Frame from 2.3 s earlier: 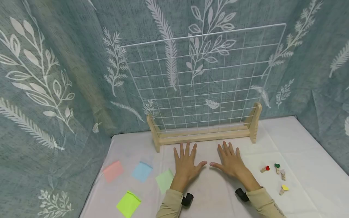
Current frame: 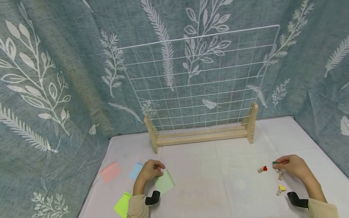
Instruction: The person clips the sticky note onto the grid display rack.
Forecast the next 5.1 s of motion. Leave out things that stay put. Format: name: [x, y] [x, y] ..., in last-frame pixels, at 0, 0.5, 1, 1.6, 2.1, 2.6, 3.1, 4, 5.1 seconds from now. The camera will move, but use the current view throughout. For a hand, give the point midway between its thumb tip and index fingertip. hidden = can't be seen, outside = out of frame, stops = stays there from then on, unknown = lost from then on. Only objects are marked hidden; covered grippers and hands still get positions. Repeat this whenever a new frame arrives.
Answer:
pale green sticky note: [165, 181] [166, 182] [172, 176] [170, 162] [168, 146] [168, 134] [164, 120] [156, 95] [146, 68]
green heart wooden clip: [275, 165] [275, 163] [273, 158] [250, 144] [230, 134] [219, 122] [205, 106] [179, 78] [143, 40]
left hand: [158, 170] [161, 170] [161, 164] [158, 151] [155, 139] [153, 128] [150, 114] [140, 89] [127, 62]
right hand: [264, 163] [263, 160] [260, 155] [239, 142] [221, 131] [210, 120] [197, 105] [171, 78] [134, 40]

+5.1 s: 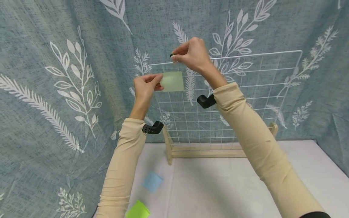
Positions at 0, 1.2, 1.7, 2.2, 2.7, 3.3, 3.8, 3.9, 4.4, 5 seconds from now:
pale green sticky note: [172, 82] [173, 75] stops
neon lime sticky note: [139, 212] [139, 212] [139, 212] [139, 212] [139, 212] [139, 212] [139, 212] [139, 212] [139, 212] [149, 205]
left hand: [156, 76] [156, 68] [156, 68] [157, 79] [156, 91] [151, 121] [144, 154] [141, 163] [134, 187] [137, 198]
right hand: [165, 57] [161, 59] [162, 58] [182, 70] [204, 89] [234, 116] [256, 147] [261, 155] [278, 180] [274, 185]

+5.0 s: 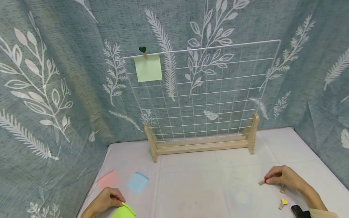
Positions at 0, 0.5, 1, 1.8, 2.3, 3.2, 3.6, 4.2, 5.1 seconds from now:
neon lime sticky note: [124, 213] [130, 203] [132, 190] [137, 175] [154, 165] [170, 146] [173, 138] [178, 124] [181, 96]
red heart wooden clip: [264, 182] [266, 174] [271, 169] [269, 158] [252, 150] [222, 132] [215, 123] [206, 106] [195, 67]
left hand: [119, 199] [119, 190] [122, 181] [126, 166] [143, 157] [156, 140] [158, 131] [163, 117] [164, 90]
right hand: [255, 177] [259, 174] [260, 166] [257, 154] [242, 146] [212, 129] [205, 121] [196, 103] [185, 66]

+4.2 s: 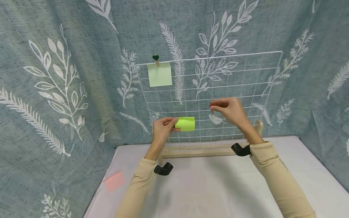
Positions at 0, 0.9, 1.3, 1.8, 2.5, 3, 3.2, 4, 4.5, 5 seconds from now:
neon lime sticky note: [185, 124] [189, 99] [190, 87] [190, 77] [192, 73] stops
red heart wooden clip: [212, 108] [203, 74] [200, 67] [198, 54] [191, 56] stops
left hand: [171, 118] [174, 93] [174, 82] [174, 70] [174, 65] [174, 63] [174, 63] [177, 85] [175, 101] [168, 122]
right hand: [202, 106] [194, 71] [192, 65] [189, 51] [181, 53] [179, 54] [180, 54] [196, 79] [202, 100] [220, 119]

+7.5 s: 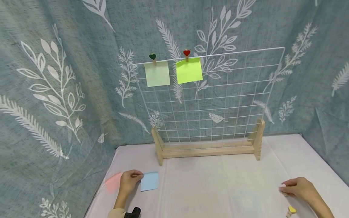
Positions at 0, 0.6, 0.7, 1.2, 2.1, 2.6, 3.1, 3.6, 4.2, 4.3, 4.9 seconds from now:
light blue sticky note: [149, 181] [162, 172] [165, 169] [177, 157] [199, 140] [211, 124] [217, 107] [225, 94] [224, 75] [225, 72] [222, 70]
pale pink heart wooden clip: [283, 188] [269, 161] [268, 157] [255, 140] [240, 121] [238, 105] [237, 89] [237, 73] [235, 53] [233, 50] [224, 51]
left hand: [137, 172] [147, 164] [150, 161] [162, 149] [182, 132] [194, 115] [199, 99] [206, 86] [207, 65] [205, 63] [203, 60]
right hand: [270, 185] [258, 155] [256, 152] [245, 136] [229, 119] [228, 102] [225, 85] [227, 69] [225, 50] [222, 48] [215, 47]

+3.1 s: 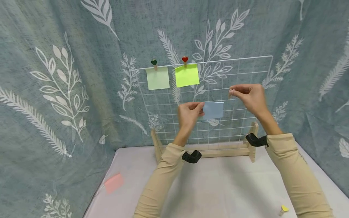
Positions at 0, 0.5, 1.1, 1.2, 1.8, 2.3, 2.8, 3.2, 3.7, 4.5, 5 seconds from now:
light blue sticky note: [213, 110] [220, 98] [219, 81] [219, 78] [218, 76] [219, 74] [219, 73] stops
pale pink heart wooden clip: [231, 93] [230, 79] [229, 61] [227, 58] [219, 59] [213, 59] [215, 59] stops
left hand: [196, 103] [203, 91] [203, 71] [202, 69] [201, 66] [201, 65] [200, 65] [200, 70] [203, 83] [182, 117] [163, 142]
right hand: [221, 90] [222, 75] [220, 58] [218, 56] [211, 55] [204, 57] [207, 56] [223, 67] [231, 100] [245, 133] [254, 162]

